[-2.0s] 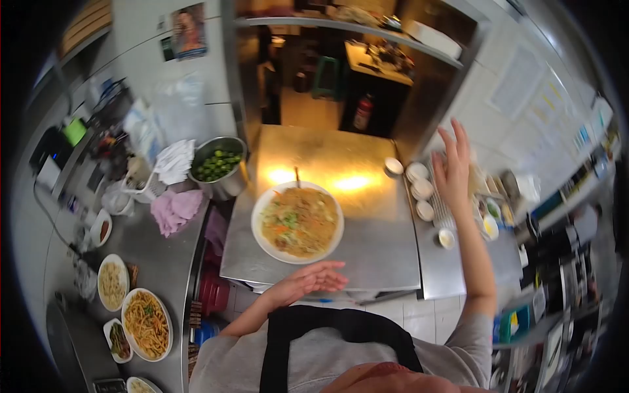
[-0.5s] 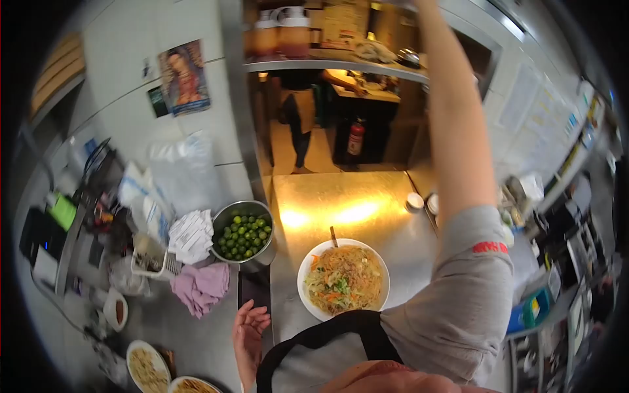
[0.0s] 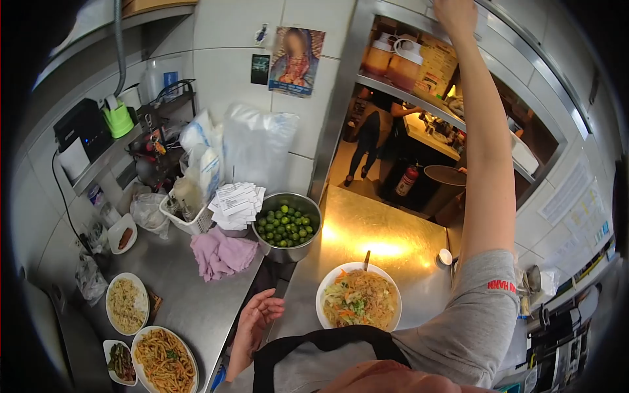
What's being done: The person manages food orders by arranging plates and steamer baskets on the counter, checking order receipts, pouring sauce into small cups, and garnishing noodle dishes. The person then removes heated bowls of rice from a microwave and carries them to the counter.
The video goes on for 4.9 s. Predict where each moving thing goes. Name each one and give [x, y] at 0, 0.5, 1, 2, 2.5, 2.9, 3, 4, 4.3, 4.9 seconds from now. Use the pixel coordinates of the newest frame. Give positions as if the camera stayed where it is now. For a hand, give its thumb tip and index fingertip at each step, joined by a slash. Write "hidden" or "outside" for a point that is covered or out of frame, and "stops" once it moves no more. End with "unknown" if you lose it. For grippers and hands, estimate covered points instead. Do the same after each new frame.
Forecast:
white plate of thick stir-fried noodles: [165, 362] [165, 362] [165, 362] [165, 362] [165, 362] [165, 362] [165, 362] [182, 356] stops
pink cloth: [222, 253] [222, 253] [222, 253] [222, 253] [222, 253] [222, 253] [222, 253] [214, 251] [203, 258] [258, 319]
left hand: [256, 309]/[273, 291] [246, 301]/[264, 286] [242, 303]/[260, 288] [242, 307]/[261, 291] [251, 305]/[270, 288] unknown
right hand: outside outside outside outside [449, 8]/[459, 1] unknown

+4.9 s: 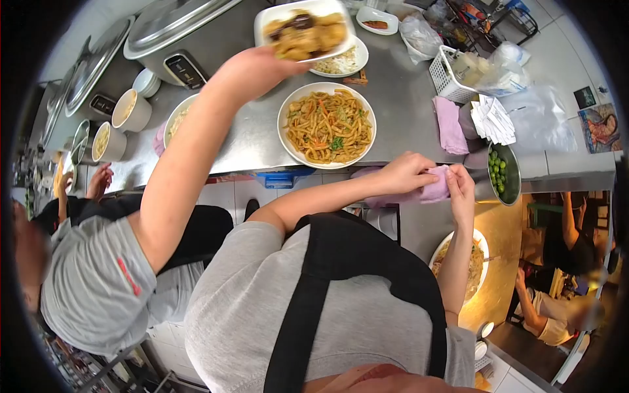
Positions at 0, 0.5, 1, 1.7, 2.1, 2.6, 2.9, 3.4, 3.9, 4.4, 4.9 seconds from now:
white plate of thick stir-fried noodles: [326, 126] [326, 126] [335, 134] [340, 127] [332, 125] [334, 121] [331, 133] [332, 132] [338, 131] [340, 133] [421, 258]
pink cloth: [425, 186] [427, 182] [354, 181] [379, 164] [373, 154] [366, 167] [387, 135] [390, 144] [407, 143] [403, 146] [409, 147]
left hand: [435, 183]/[435, 167] [326, 175]/[327, 178] [303, 155]/[296, 143] [295, 132]/[289, 109] [304, 153]/[288, 133] [311, 152]/[291, 132] [290, 147]/[289, 124] [292, 147]/[290, 125] [304, 155]/[295, 132] [311, 150]/[312, 143] [376, 256]/[395, 230]
right hand: [444, 172]/[443, 175] [460, 160]/[447, 152] [372, 171]/[368, 153] [393, 147]/[384, 135] [382, 152]/[373, 141] [383, 160]/[374, 148] [382, 110]/[373, 102] [385, 126]/[374, 119] [424, 113]/[418, 97] [408, 133]/[410, 128] [451, 343]/[460, 343]

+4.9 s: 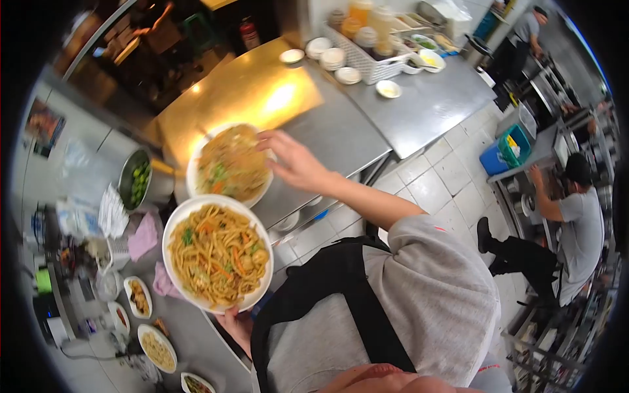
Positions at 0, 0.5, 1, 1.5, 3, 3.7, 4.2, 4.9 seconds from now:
white plate of thick stir-fried noodles: [218, 253] [436, 125] [436, 105] stops
left hand: [233, 307]/[213, 292] [418, 143]/[409, 131] [424, 115]/[411, 105] [384, 114]/[376, 110] [405, 122]/[398, 113] [398, 122]/[393, 115] [395, 124]/[392, 120] [402, 120]/[394, 115]
right hand: [268, 161]/[262, 148] [480, 114]/[469, 115] [465, 61]/[462, 57] [367, 28]/[364, 28] [445, 61]/[441, 59] [376, 33]/[374, 30] [385, 37]/[382, 34] [400, 16]/[397, 16]

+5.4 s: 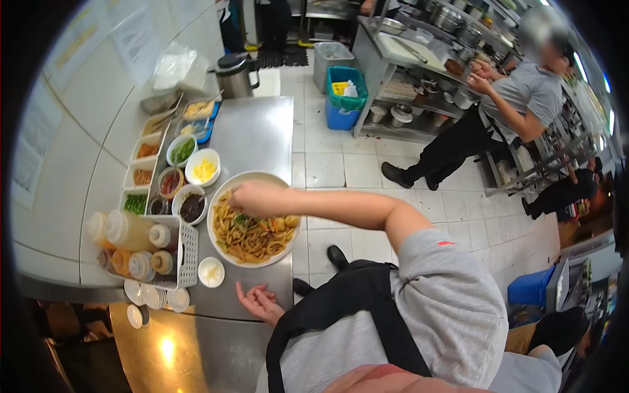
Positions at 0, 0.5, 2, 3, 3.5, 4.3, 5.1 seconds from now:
left hand: [256, 290]/[237, 282] [252, 292]/[239, 284] [381, 161]/[392, 165] [388, 132]/[384, 120] [359, 128]/[369, 131] [348, 137]/[345, 133] [393, 143]/[390, 125]
right hand: [243, 209]/[241, 207] [259, 209]/[255, 205] [388, 186]/[386, 165] [366, 153]/[359, 162] [394, 138]/[384, 117] [406, 99]/[383, 98] [413, 121]/[399, 129]

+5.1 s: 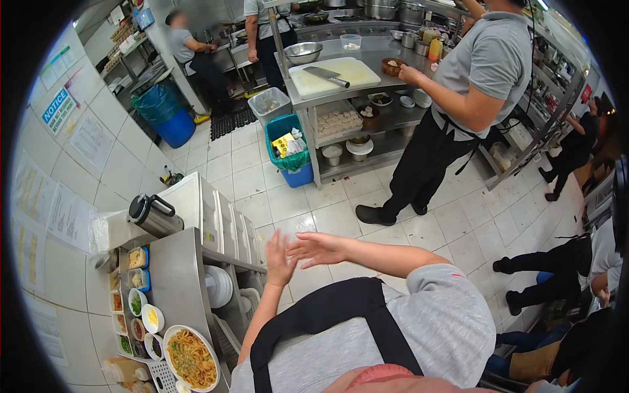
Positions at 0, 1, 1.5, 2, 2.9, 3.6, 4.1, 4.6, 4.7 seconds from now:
white plate of thick stir-fried noodles: [191, 359] [191, 359] [191, 359] [191, 359] [191, 359] [191, 359] [196, 366] outside outside
left hand: [296, 254]/[285, 235] [257, 271]/[253, 270] [269, 295]/[266, 297] [267, 278]/[266, 279] [271, 338]/[270, 338] outside outside outside outside
right hand: [300, 231]/[286, 248] [381, 235]/[385, 228] [435, 269]/[439, 265] [406, 225]/[406, 216] [164, 323]/[140, 334] [205, 343]/[207, 336] [213, 353]/[208, 343] outside outside

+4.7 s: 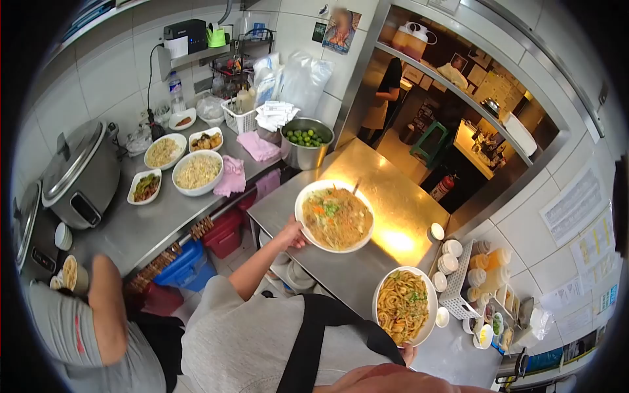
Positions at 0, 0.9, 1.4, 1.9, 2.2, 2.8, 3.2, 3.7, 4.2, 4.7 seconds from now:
white plate of thin noodles with a utensil: [334, 216] [372, 191] [373, 191] [363, 195] [363, 195] [363, 195] [363, 195] [363, 195] hidden hidden
white plate of thick stir-fried noodles: [405, 307] [373, 278] [378, 273] [357, 264] [357, 264] hidden hidden hidden hidden hidden
left hand: [302, 225]/[303, 218] [354, 197]/[347, 196] [359, 199]/[351, 197] [233, 215]/[227, 210] [229, 203]/[229, 198] [178, 228]/[193, 215] [188, 303]/[188, 283] outside unknown
right hand: [407, 342]/[413, 331] [374, 313]/[380, 306] [393, 306]/[393, 301] [416, 241]/[430, 225] [307, 222]/[297, 188] [252, 191]/[245, 175] [246, 148]/[256, 143] [98, 327]/[84, 302] [105, 369]/[94, 357] unknown

